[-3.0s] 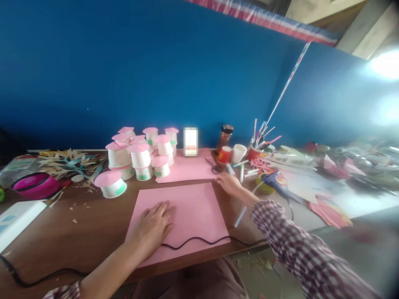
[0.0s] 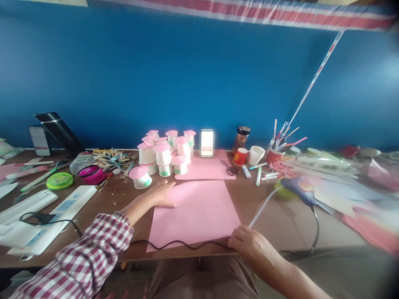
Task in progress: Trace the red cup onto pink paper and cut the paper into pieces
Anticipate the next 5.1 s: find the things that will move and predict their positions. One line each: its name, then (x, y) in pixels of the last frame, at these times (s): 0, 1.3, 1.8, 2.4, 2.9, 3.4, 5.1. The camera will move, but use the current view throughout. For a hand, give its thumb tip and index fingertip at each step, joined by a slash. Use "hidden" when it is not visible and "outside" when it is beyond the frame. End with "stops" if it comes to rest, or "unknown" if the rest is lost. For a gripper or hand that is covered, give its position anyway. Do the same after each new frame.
pink paper sheet: (195, 211) (200, 235) (213, 238) (204, 231) stops
black power cord: (206, 243) (138, 252) (106, 255) stops
left hand: (176, 206)/(174, 184) (181, 227)/(180, 227) (180, 260)/(181, 244) (191, 210)/(191, 199) (189, 212)/(188, 200) stops
right hand: (235, 247)/(232, 250) (240, 237)/(238, 241) (211, 236)/(205, 215) (201, 227)/(197, 209) (206, 216)/(206, 200) (247, 224)/(240, 204) unknown

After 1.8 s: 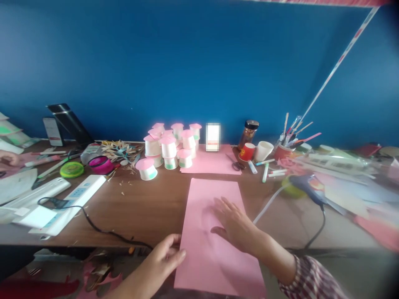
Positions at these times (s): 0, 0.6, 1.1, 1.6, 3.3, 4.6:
pink paper sheet: (217, 231) (208, 223) stops
red paper cup: (247, 152) (247, 152) (247, 152) (247, 152) hidden (189, 178)
left hand: (184, 249)/(186, 235) (196, 202)/(195, 192) (194, 204)/(192, 193) (193, 204)/(192, 191) (192, 204)/(191, 191) (190, 205)/(188, 194)
right hand: (215, 229)/(210, 208) (205, 219)/(201, 201) (210, 209)/(211, 193) (252, 219)/(246, 199) unknown

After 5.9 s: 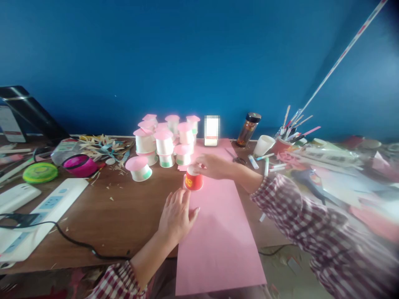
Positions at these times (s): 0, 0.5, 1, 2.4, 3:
left hand: (196, 207)/(193, 192) (196, 207)/(193, 192) (195, 209)/(191, 194) (187, 192)/(183, 180) (199, 180)/(195, 170)
right hand: (193, 168)/(200, 174) (194, 173)/(200, 174) (192, 176)/(196, 173) (193, 175)/(199, 173) (195, 176)/(200, 172)

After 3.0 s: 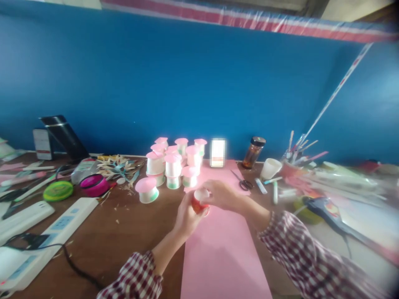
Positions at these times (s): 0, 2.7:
white and green pen: (276, 192) (317, 180)
green pen cap: (276, 184) (312, 163)
right hand: (203, 201)/(207, 198) (317, 174)/(313, 180)

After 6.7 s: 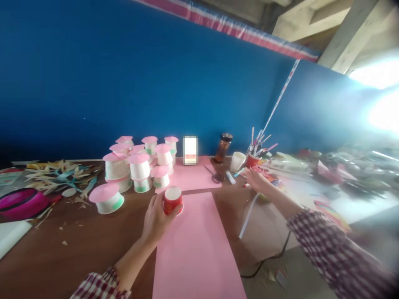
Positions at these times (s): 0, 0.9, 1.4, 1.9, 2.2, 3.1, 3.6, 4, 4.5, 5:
white and green pen: (241, 173) outside outside outside (237, 286) (243, 172) (238, 176) (220, 200) (216, 201) (207, 175)
green pen cap: (236, 174) (193, 273) (172, 283) (146, 294) (193, 265) hidden hidden (241, 180) stops
left hand: (179, 205)/(169, 193) outside unknown
right hand: (244, 171)/(240, 177) outside unknown

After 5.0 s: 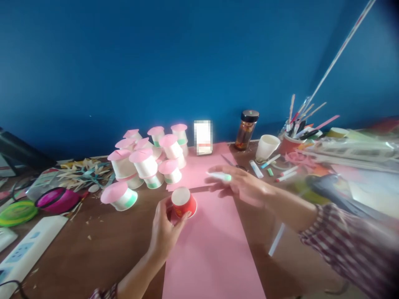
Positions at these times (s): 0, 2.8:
red paper cup: (183, 203) (186, 214)
white and green pen: (219, 176) (200, 167)
right hand: (219, 176)/(210, 173) (195, 168)/(189, 168)

